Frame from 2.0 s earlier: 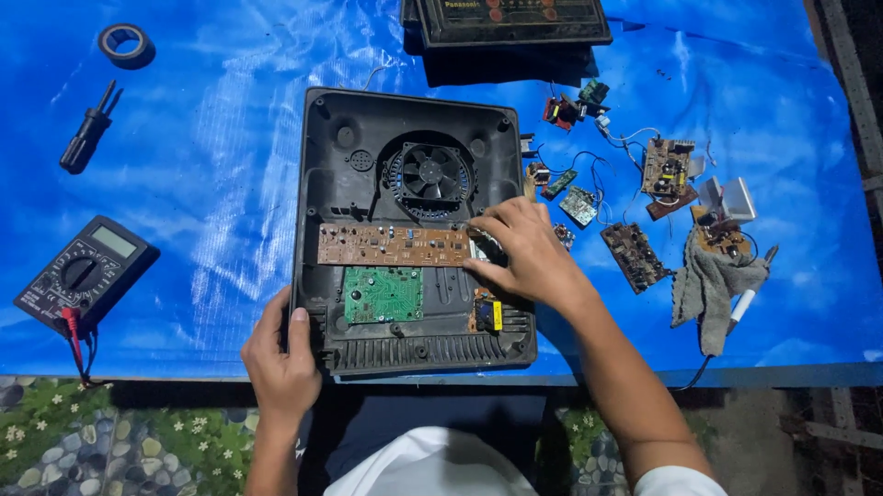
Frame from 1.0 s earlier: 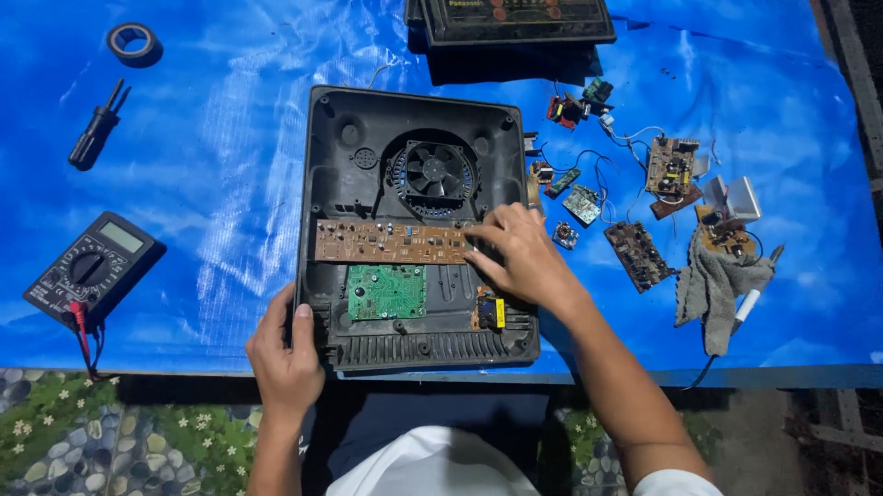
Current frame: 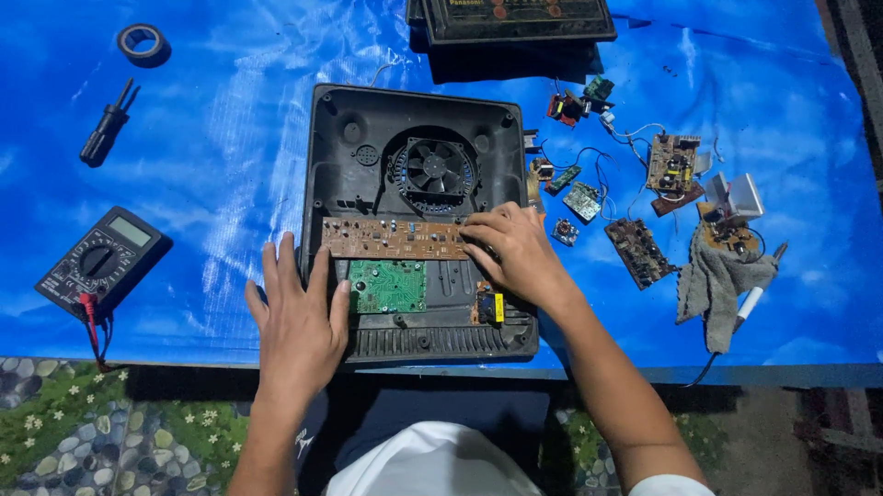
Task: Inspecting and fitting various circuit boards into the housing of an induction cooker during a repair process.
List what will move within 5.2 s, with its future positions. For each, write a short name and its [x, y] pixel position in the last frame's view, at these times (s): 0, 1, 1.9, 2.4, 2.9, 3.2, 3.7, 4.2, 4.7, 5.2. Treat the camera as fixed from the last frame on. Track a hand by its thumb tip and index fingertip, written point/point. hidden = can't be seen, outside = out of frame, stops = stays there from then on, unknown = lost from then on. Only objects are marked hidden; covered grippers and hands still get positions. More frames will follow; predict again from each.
green rectangular circuit board: [388, 287] [385, 284] [378, 285] [373, 284] [378, 278] [407, 240] [375, 278] [367, 280] stops
left hand: [344, 285]/[326, 256] [335, 293]/[346, 275] [336, 292]/[346, 275] [332, 292]/[340, 275] [300, 286]/[299, 251] [293, 290]/[294, 261] [287, 289]/[295, 263] [287, 290]/[298, 263] [287, 292]/[298, 265] [292, 300]/[294, 273]
right hand: [469, 247]/[465, 233] [417, 296]/[407, 278] [412, 307]/[392, 282] [410, 313]/[384, 279] [415, 304]/[392, 271] [440, 283]/[428, 240] [410, 305]/[391, 268] [406, 306]/[385, 273] [408, 313]/[387, 274] [509, 233]/[508, 191]

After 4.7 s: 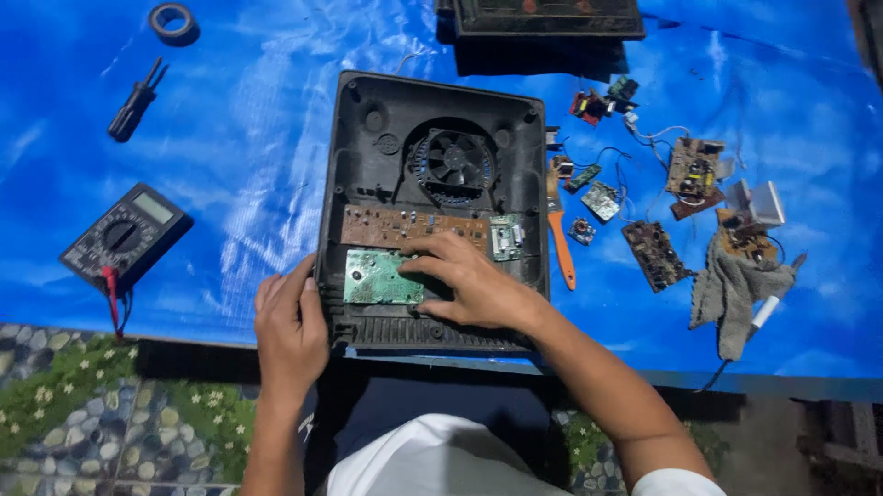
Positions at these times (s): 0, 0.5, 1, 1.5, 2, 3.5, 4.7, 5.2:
small brown board with green underside: [602, 203] [602, 203] [624, 200] [650, 185] [656, 191] [555, 241] [482, 268] [435, 268]
left hand: [306, 282]/[317, 256] [310, 291]/[312, 264] [307, 293]/[310, 267] [304, 292]/[307, 268] [303, 293]/[305, 269] [474, 271]/[466, 215] [468, 273]/[487, 261] [417, 275]/[443, 257]
right hand: [423, 309]/[404, 269] [529, 234]/[530, 191] [602, 206]/[616, 179] [638, 194]/[648, 175] [666, 198]/[665, 156] [558, 261]/[586, 210] [497, 281]/[497, 276] [650, 193]/[641, 187]

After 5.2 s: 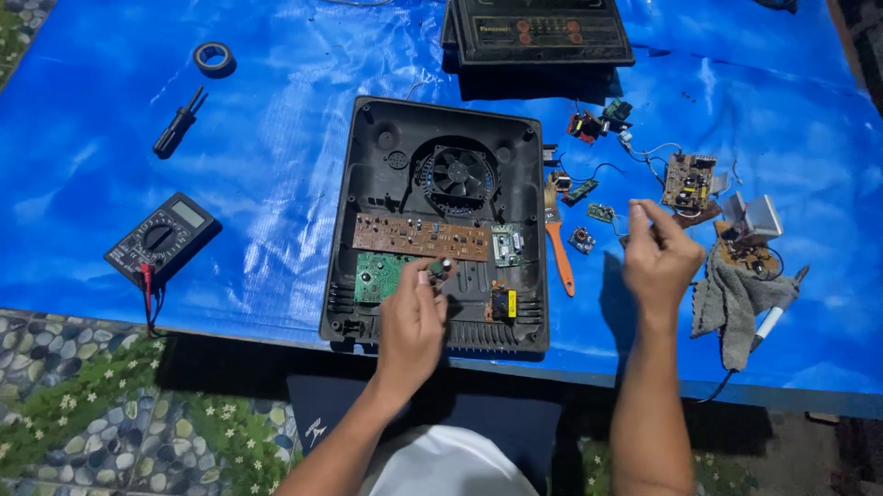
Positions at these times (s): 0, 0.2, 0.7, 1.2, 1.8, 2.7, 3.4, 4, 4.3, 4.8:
small brown board with green underside: [439, 271] [429, 273] [463, 292] [447, 300] [498, 211] [527, 165] [508, 155] stops
left hand: [423, 278]/[447, 263] [410, 278]/[432, 270] [437, 290]/[456, 288] [436, 310]/[436, 280] [303, 250]/[296, 237] [325, 258]/[346, 288] [321, 257]/[343, 293] [324, 254]/[342, 274] [322, 252]/[333, 273] [320, 247]/[334, 269]
right hand: [642, 206]/[634, 200] [627, 205]/[625, 196] [480, 328]/[470, 278] [469, 314]/[462, 293] [513, 215]/[513, 202] [541, 169]/[544, 156] [516, 165]/[516, 155] stops

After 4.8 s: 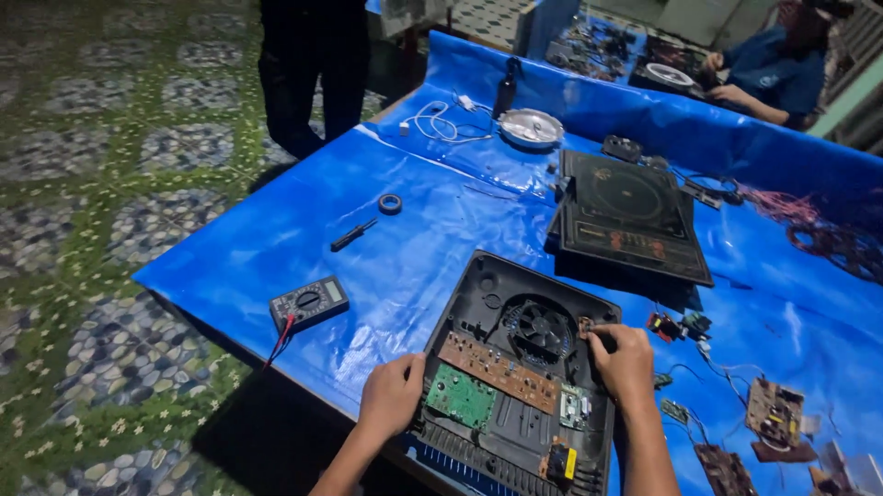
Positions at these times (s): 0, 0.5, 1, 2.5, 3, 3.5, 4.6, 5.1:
left hand: [420, 357]/[421, 382] [415, 352]/[411, 384] [323, 241]/[293, 209] [394, 139]/[388, 135] [465, 270]/[452, 293] [460, 286]/[454, 292] stops
right hand: [592, 340]/[597, 333] [595, 336]/[599, 330] [597, 334]/[601, 327] [610, 340]/[614, 335] [603, 338]/[608, 330] stops

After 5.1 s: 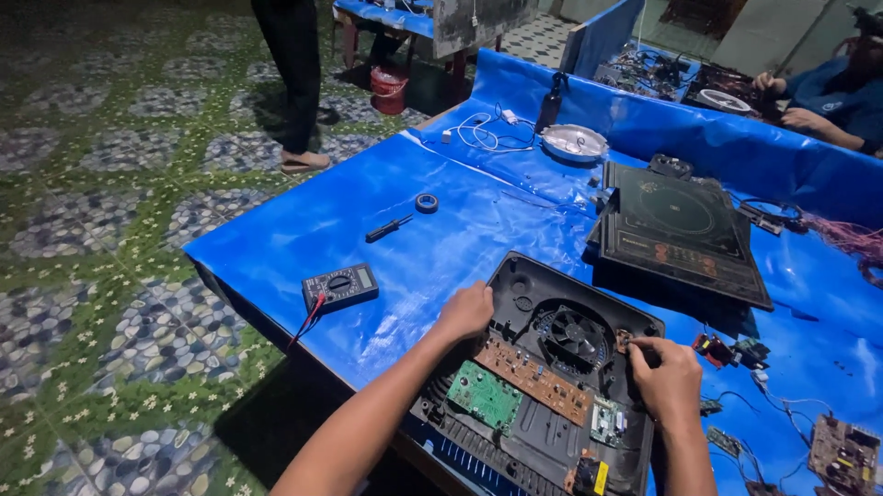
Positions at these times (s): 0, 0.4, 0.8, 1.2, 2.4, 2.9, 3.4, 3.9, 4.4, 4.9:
left hand: [489, 288]/[484, 302] [489, 289]/[484, 305] [489, 289]/[484, 304] [489, 289]/[485, 305] [490, 290]/[485, 304] [487, 290]/[487, 308] [456, 283]/[472, 301] [453, 283]/[468, 302] [455, 287]/[467, 304] [334, 161]/[329, 115]
right hand: [635, 351]/[640, 345] [634, 350]/[640, 344] [634, 351]/[639, 344] [635, 349]/[641, 344] [635, 351]/[640, 344] [641, 346]/[647, 340] [693, 394]/[714, 387] [687, 401]/[694, 392] [681, 402]/[690, 407] [679, 403]/[691, 409]

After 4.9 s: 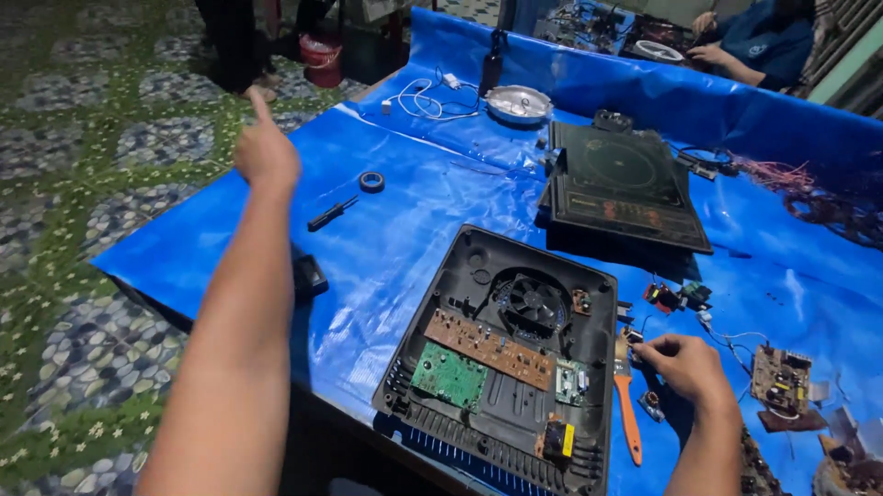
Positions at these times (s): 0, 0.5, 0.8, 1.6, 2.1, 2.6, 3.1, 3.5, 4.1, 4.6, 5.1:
narrow green board with black wire: hidden hidden hidden hidden hidden [661, 371] [657, 382] [685, 379] [688, 366] [677, 358] [628, 327]
left hand: [264, 139]/[250, 86] [304, 93]/[284, 22] [289, 40]/outside [426, 175]/[404, 191] [450, 275]/[444, 266] [428, 280]/[432, 298] [426, 279]/[429, 291] [425, 278]/[428, 294] [428, 276]/[428, 297] [429, 272]/[430, 298] [431, 273]/[435, 305]
right hand: [638, 351]/[649, 355] [639, 349]/[650, 357] [641, 350]/[650, 358] [638, 345]/[646, 350] [636, 341]/[647, 343] [672, 347]/[674, 345] [643, 360]/[645, 354] [699, 332]/[707, 328] [696, 323]/[699, 313] [680, 325]/[683, 316] [614, 268]/[612, 257]

